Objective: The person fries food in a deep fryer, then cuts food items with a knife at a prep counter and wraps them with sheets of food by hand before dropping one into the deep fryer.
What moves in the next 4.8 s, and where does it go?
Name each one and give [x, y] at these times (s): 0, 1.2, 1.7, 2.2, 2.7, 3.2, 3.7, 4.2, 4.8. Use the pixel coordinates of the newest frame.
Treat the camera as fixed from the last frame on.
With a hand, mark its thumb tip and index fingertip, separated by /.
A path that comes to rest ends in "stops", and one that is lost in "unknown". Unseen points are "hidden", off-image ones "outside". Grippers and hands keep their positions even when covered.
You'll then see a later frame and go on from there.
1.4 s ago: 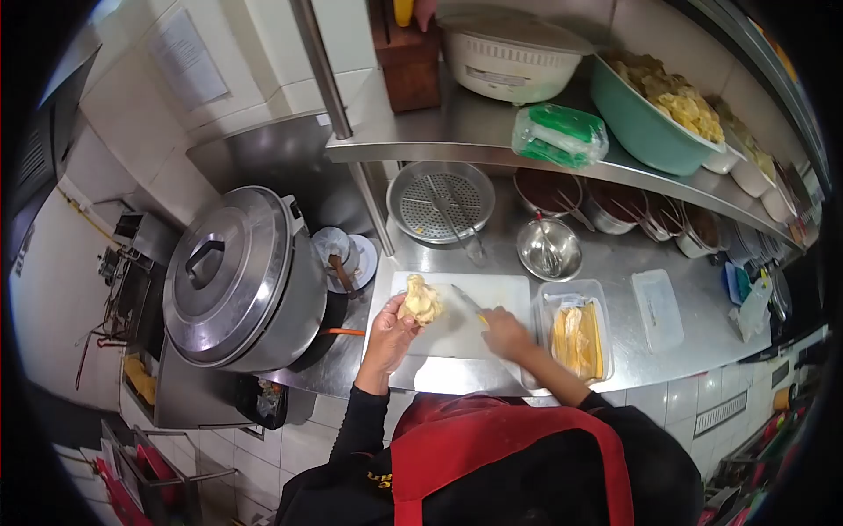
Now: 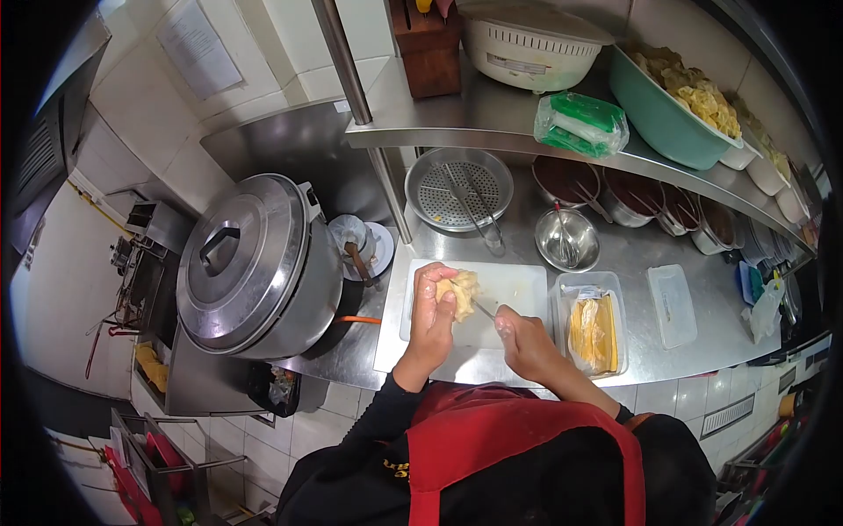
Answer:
yellow-handled knife: [490, 314] [490, 305] [498, 309] [547, 292] [485, 316] [481, 312] [484, 308] [502, 317] [493, 292]
pale yellow lump of food: [457, 295] [478, 301] [478, 302] [457, 287] [464, 301] [474, 307] [473, 304] [462, 304] [458, 307]
left hand: [449, 292]/[455, 276] [463, 304]/[475, 276] [460, 298]/[480, 280] [433, 285]/[444, 259] [447, 268]/[456, 269] [452, 281]/[466, 281] [449, 294]/[472, 284] [437, 299]/[454, 281] [435, 294]/[456, 279]
right hand: [498, 321]/[501, 327] [497, 315]/[503, 316] [513, 314]/[523, 314] [553, 307]/[554, 317] [496, 329]/[506, 329] [493, 320]/[496, 316] [503, 316]/[505, 325] [516, 320]/[521, 330] [506, 301]/[513, 302]

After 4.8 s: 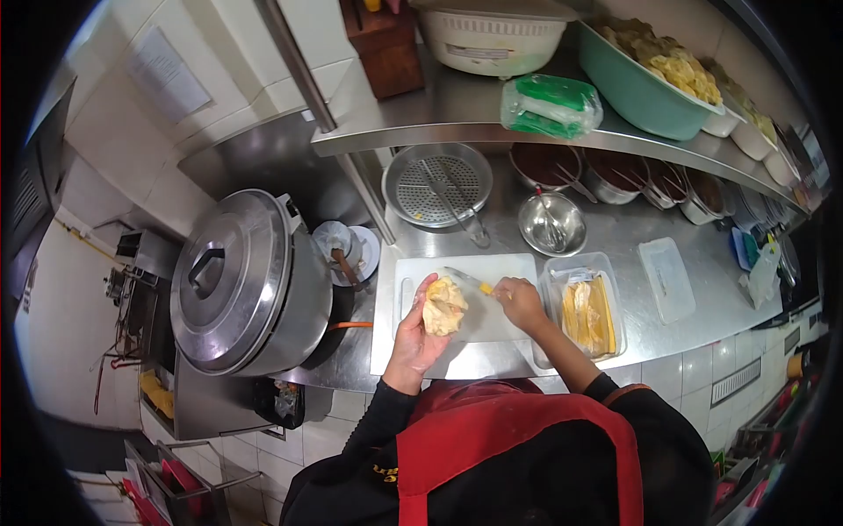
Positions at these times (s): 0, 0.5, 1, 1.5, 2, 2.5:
pale yellow lump of food: [443, 306] [477, 304] [475, 305] [476, 306] [470, 308] [506, 320]
thin pale yellow food sheet: [584, 310] [584, 310] [587, 298] [589, 286] [585, 285] [611, 283]
left hand: [418, 295]/[437, 277] [457, 292]/[475, 281] [455, 293]/[473, 283] [456, 294]/[472, 283] [449, 295]/[468, 284] [493, 302]/[517, 287]
right hand: [495, 293]/[502, 293] [627, 299]/[623, 295] [575, 298]/[574, 291] [563, 304]/[566, 297] [569, 301]/[571, 300] [612, 284]/[611, 271]

